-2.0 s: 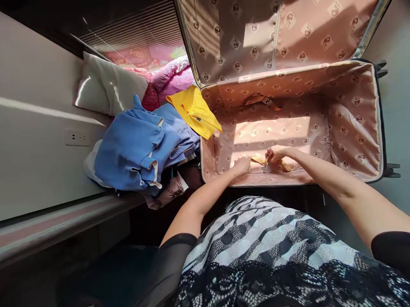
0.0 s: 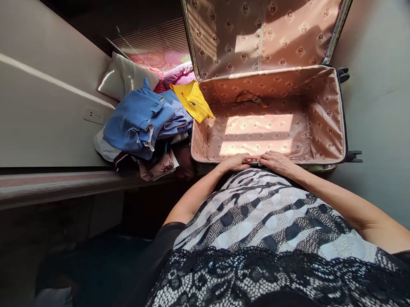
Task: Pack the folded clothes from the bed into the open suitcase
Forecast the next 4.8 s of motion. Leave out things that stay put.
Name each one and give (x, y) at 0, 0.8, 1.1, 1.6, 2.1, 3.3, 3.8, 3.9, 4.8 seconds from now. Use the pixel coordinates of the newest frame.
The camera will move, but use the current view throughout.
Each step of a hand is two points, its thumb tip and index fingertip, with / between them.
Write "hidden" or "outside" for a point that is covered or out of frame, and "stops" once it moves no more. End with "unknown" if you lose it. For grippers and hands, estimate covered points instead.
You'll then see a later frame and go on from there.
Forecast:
tan strap with grey clasp: (254, 98) (254, 98) (254, 98) (254, 99) (252, 101) (261, 94) (257, 80) (256, 79) (255, 74)
left hand: (247, 167)/(259, 162) (249, 166)/(252, 159) (246, 163)/(251, 158) (224, 160)/(229, 160) (220, 161)/(224, 161) (234, 134)/(237, 135) (244, 86)/(247, 75) (244, 88)/(246, 75) (239, 97)/(240, 84)
right hand: (261, 163)/(261, 166) (260, 164)/(258, 166) (264, 148)/(258, 146) (258, 108)/(259, 105) (256, 106)/(256, 104) (264, 92)/(262, 92) (260, 68)/(261, 69) (258, 65)/(260, 70) (250, 66)/(253, 67)

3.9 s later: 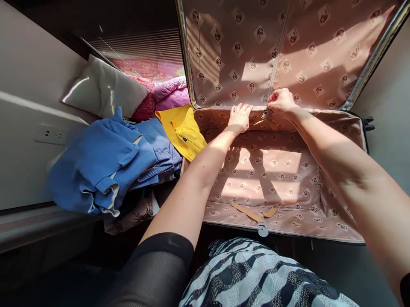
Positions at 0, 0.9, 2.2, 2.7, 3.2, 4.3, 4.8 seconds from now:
large blue garment with white trim: (99, 166) (99, 166) (114, 164) (123, 164) (119, 165) (123, 160) (118, 161)
small folded periwinkle garment: (160, 147) (160, 147) (160, 147) (160, 147) (162, 144) (223, 187) (218, 184)
left hand: (250, 122)/(254, 107) (245, 136)/(247, 120) (71, 176)/(66, 179) (72, 172)/(59, 173) (71, 174)/(58, 175) (79, 170)/(68, 171) (77, 163)/(66, 173)
right hand: (269, 100)/(270, 104) (261, 104)/(264, 104) (119, 135)/(136, 125) unknown

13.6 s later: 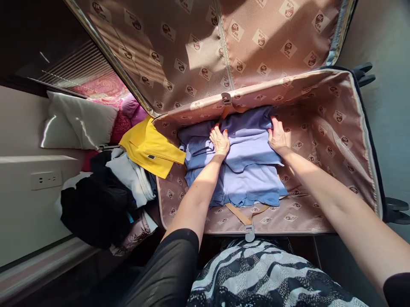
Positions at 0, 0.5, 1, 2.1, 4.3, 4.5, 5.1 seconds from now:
folded yellow shirt: (151, 148) (151, 148) (151, 148) (145, 141) (294, 137) (291, 141) (281, 156)
left hand: (224, 132)/(218, 126) (244, 139)/(241, 124) (242, 164)/(247, 151) (182, 232)/(187, 225) (268, 163)/(265, 154) (254, 189)/(255, 182) (119, 221)/(84, 221)
right hand: (269, 130)/(269, 117) (253, 133)/(256, 122) (257, 159)/(255, 151) (150, 145)/(157, 136) (285, 136)/(292, 120) unknown

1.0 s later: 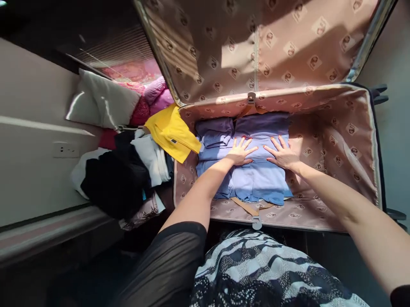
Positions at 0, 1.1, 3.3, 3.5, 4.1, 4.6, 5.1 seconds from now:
folded yellow shirt: (173, 133) (170, 125) (308, 142) (305, 145) (295, 157) stops
folded black garment: (112, 183) (112, 183) (112, 183) (112, 183) (115, 178) (126, 176) (124, 177)
left hand: (253, 161)/(259, 150) (194, 212)/(199, 206) (279, 163)/(277, 155) (264, 183)/(266, 177) (135, 194)/(105, 188) (109, 188)/(105, 190) (104, 185)/(95, 183)
right hand: (267, 159)/(266, 151) (174, 130)/(180, 123) (299, 141)/(307, 127) unknown

